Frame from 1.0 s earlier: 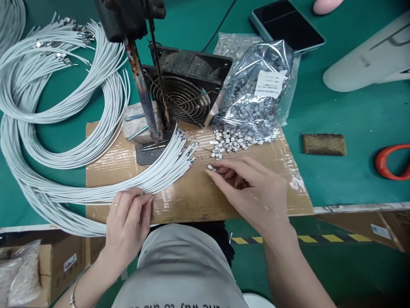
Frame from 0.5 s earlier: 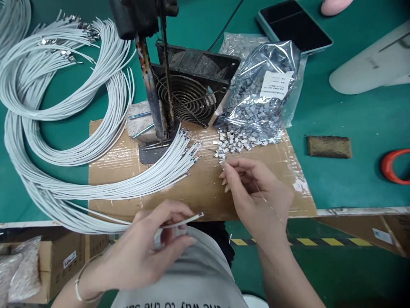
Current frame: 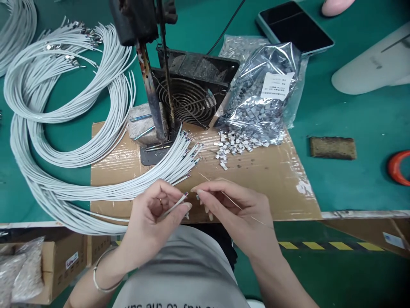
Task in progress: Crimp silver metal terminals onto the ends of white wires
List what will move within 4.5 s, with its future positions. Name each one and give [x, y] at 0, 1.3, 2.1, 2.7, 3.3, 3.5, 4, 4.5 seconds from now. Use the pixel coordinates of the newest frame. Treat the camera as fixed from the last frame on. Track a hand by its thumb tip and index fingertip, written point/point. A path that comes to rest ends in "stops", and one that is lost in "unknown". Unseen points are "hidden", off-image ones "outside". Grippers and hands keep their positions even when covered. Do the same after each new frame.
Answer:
white wire: [172, 208] [167, 209] [177, 207] [165, 205] [163, 206] [160, 204] [161, 202] [163, 201]
silver metal terminal: [197, 196] [193, 200] [196, 199] [188, 190] [191, 192] [200, 182] [190, 187] [188, 189]
thin solder wire: [232, 201] [227, 202] [234, 205] [225, 209] [228, 197] [235, 185] [227, 194] [229, 196]
left hand: [186, 201]/[181, 203] [188, 203]/[185, 211] [183, 203]/[190, 209] [182, 189]/[182, 197] [180, 191]/[180, 198] [179, 189]/[178, 198] [180, 189]/[177, 196] [181, 193]/[177, 197]
right hand: [197, 190]/[194, 195] [192, 199]/[188, 199] [195, 199]/[195, 205] [191, 195]/[182, 193] [191, 189]/[186, 195] [199, 178]/[197, 182] [192, 181]/[189, 184] [191, 184]/[186, 186]

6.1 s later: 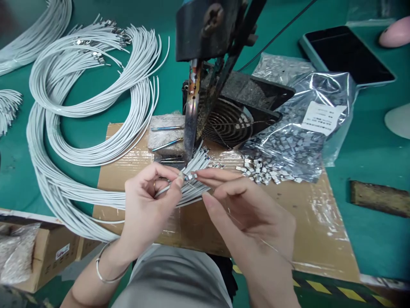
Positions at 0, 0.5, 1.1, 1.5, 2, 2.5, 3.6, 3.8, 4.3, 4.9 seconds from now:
white wire: [163, 189] [160, 181] stops
silver metal terminal: [190, 176] [188, 166] stops
thin solder wire: [240, 224] [234, 210] stops
left hand: [186, 181]/[180, 185] [183, 170]/[178, 174] stops
right hand: [206, 192]/[212, 205] [201, 181]/[209, 194] [201, 179]/[209, 189] [201, 180]/[208, 190] [201, 180]/[208, 191] [199, 180]/[206, 189] [198, 181]/[204, 188] [198, 181]/[204, 190] [198, 181]/[203, 188] [199, 180]/[202, 187]

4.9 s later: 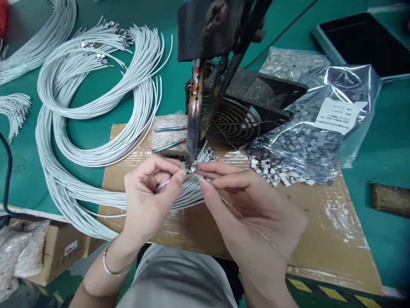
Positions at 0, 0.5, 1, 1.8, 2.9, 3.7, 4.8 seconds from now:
white wire: [163, 183] [163, 183] [163, 183] [164, 183] [164, 185] [140, 250] [126, 247]
silver metal terminal: [193, 169] [193, 169] [194, 169] [193, 171] [191, 171] [212, 260] [220, 233]
thin solder wire: [241, 216] [240, 219] [240, 219] [236, 222] [234, 224] hidden [286, 257]
left hand: [185, 171]/[182, 177] [184, 170]/[181, 177] [186, 172]/[183, 179] [184, 172]/[183, 179] [185, 174]/[185, 180] [198, 253]/[210, 253] [190, 214]/[194, 219]
right hand: [203, 182]/[206, 190] [201, 185]/[204, 189] [201, 185]/[202, 187] [201, 185]/[201, 191] [200, 185]/[201, 191] [374, 202]/[295, 195] [235, 209]/[228, 209]

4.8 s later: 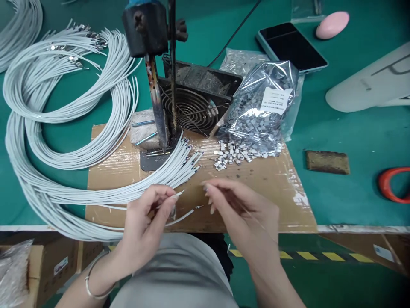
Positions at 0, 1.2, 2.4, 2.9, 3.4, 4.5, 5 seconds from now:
white wire: [172, 198] [156, 210] [150, 190] [157, 212] [159, 214] [158, 208] [151, 215]
silver metal terminal: [205, 187] [181, 206] hidden [180, 200] [184, 203] [169, 205] [182, 212]
thin solder wire: [247, 214] [216, 214] [194, 215] [216, 207] [222, 213] hidden [217, 213]
left hand: [172, 197]/[176, 201] [174, 202]/[170, 210] [167, 190]/[162, 193] [174, 196]/[172, 203] [177, 203]/[176, 210] [173, 206]/[163, 212] [170, 200]/[168, 208]
right hand: [209, 185]/[204, 187] [179, 203]/[178, 208] [172, 199]/[162, 200] [180, 201]/[172, 199] [184, 205]/[181, 213] [193, 211]/[168, 205] [182, 204]/[170, 200]

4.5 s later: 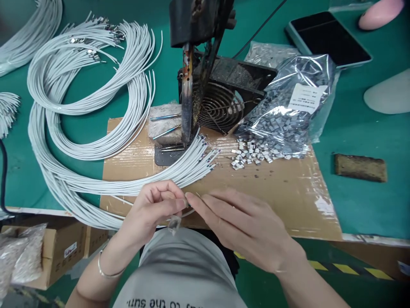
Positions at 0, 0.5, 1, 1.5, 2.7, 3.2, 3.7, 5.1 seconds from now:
white wire: [176, 202] [168, 208] [171, 208] [179, 201] [171, 206] [171, 202] [172, 198] [163, 166]
silver metal terminal: [187, 200] [202, 208] [200, 201] [192, 200] [202, 192] [197, 191] [197, 187] [188, 149]
thin solder wire: hidden [240, 212] [244, 217] [233, 216] [245, 206] [242, 205] [238, 203] [232, 182]
left hand: [192, 201]/[180, 206] [187, 195]/[185, 203] [190, 197]/[189, 203] [189, 194]/[183, 204] [189, 194]/[187, 198] [190, 193]/[186, 197] [193, 193]/[188, 196] [183, 154]/[178, 157]
right hand: [212, 207]/[186, 200] [201, 200]/[189, 195] [203, 199]/[197, 209] [197, 198]/[184, 196] [204, 187]/[201, 191] [201, 186]/[198, 187] [206, 183]/[196, 182] [199, 160]/[204, 169]

